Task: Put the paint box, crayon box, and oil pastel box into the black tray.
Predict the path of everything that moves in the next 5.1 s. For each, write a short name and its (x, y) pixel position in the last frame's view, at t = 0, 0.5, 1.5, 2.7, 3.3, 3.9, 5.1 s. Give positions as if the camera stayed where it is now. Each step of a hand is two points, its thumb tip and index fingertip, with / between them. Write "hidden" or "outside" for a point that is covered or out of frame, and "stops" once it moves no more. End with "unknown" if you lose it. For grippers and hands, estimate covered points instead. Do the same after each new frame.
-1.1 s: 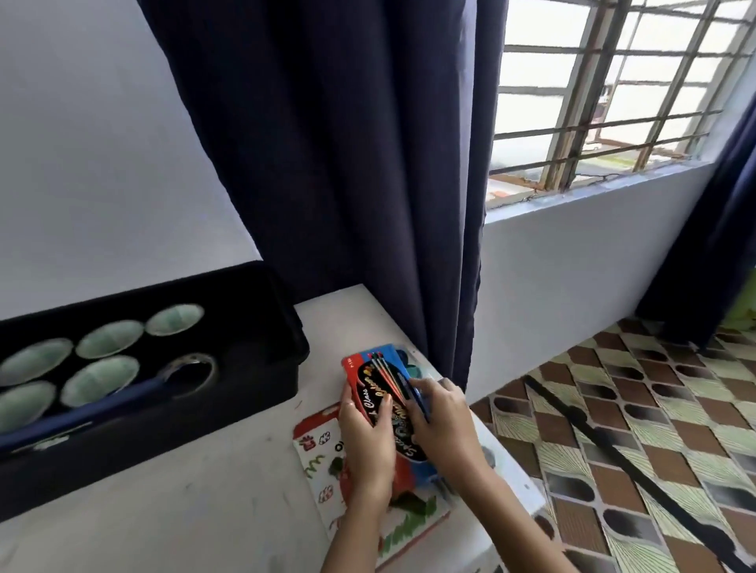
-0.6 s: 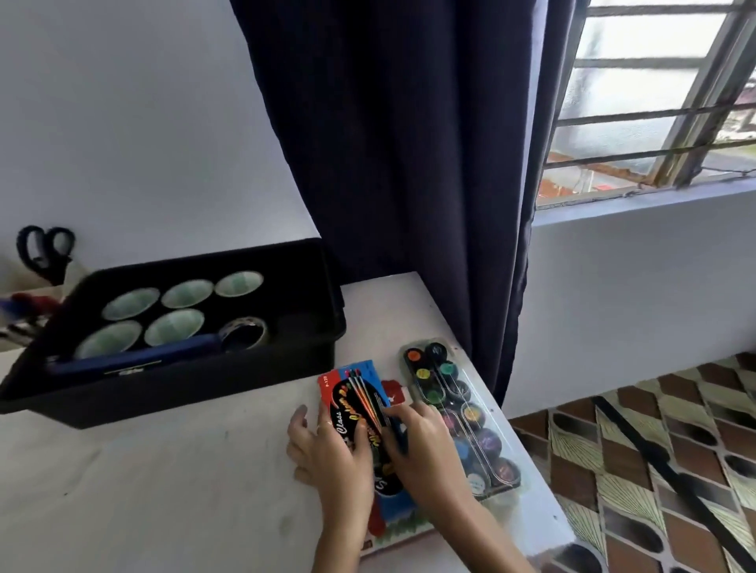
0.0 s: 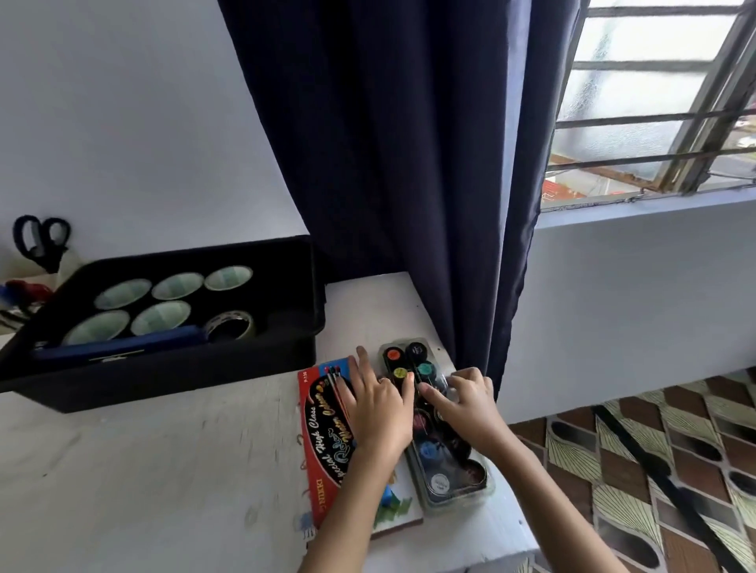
clear watercolor paint box: (432, 423) (425, 380) (276, 289) (283, 292) (286, 301) (286, 301) hidden
red and blue crayon box: (337, 439) (337, 439) (337, 439) (337, 439) (337, 439) (357, 441) (278, 282)
left hand: (411, 369)/(386, 384) (416, 340)/(395, 311) (262, 288)/(273, 285) (270, 318)/(275, 320) (253, 283)/(264, 265) (311, 367)/(320, 347) (245, 273)/(225, 248)
right hand: (420, 384)/(442, 405) (428, 340)/(418, 345) (284, 283)/(286, 270) (283, 323)/(280, 304) (289, 288)/(278, 287) (367, 354)/(345, 346) (288, 262)/(297, 253)

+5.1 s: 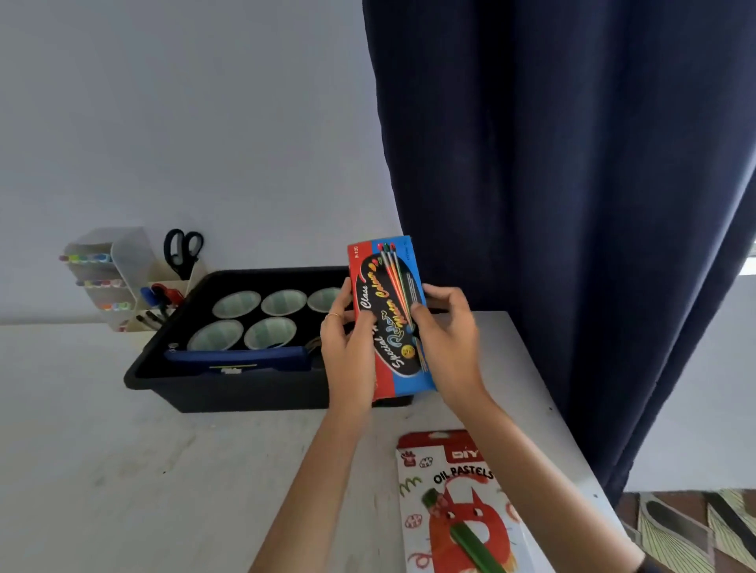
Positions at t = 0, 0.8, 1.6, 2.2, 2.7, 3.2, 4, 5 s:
oil pastel box with red cat: (461, 514) (461, 514) (461, 514) (461, 514) (463, 522) (447, 498) (370, 324) (398, 338)
left hand: (371, 308)/(351, 280) (375, 329)/(376, 313) (372, 331)/(370, 320) (372, 332)/(380, 311) (393, 458)/(390, 446) (415, 496)/(407, 462) (327, 303)/(316, 293) (369, 343)/(357, 311)
right hand: (415, 302)/(422, 293) (381, 340)/(394, 309) (379, 335)/(390, 296) (419, 335)/(407, 332) (493, 452)/(485, 428) (503, 478)/(498, 471) (389, 311)/(405, 278) (375, 348)/(384, 320)

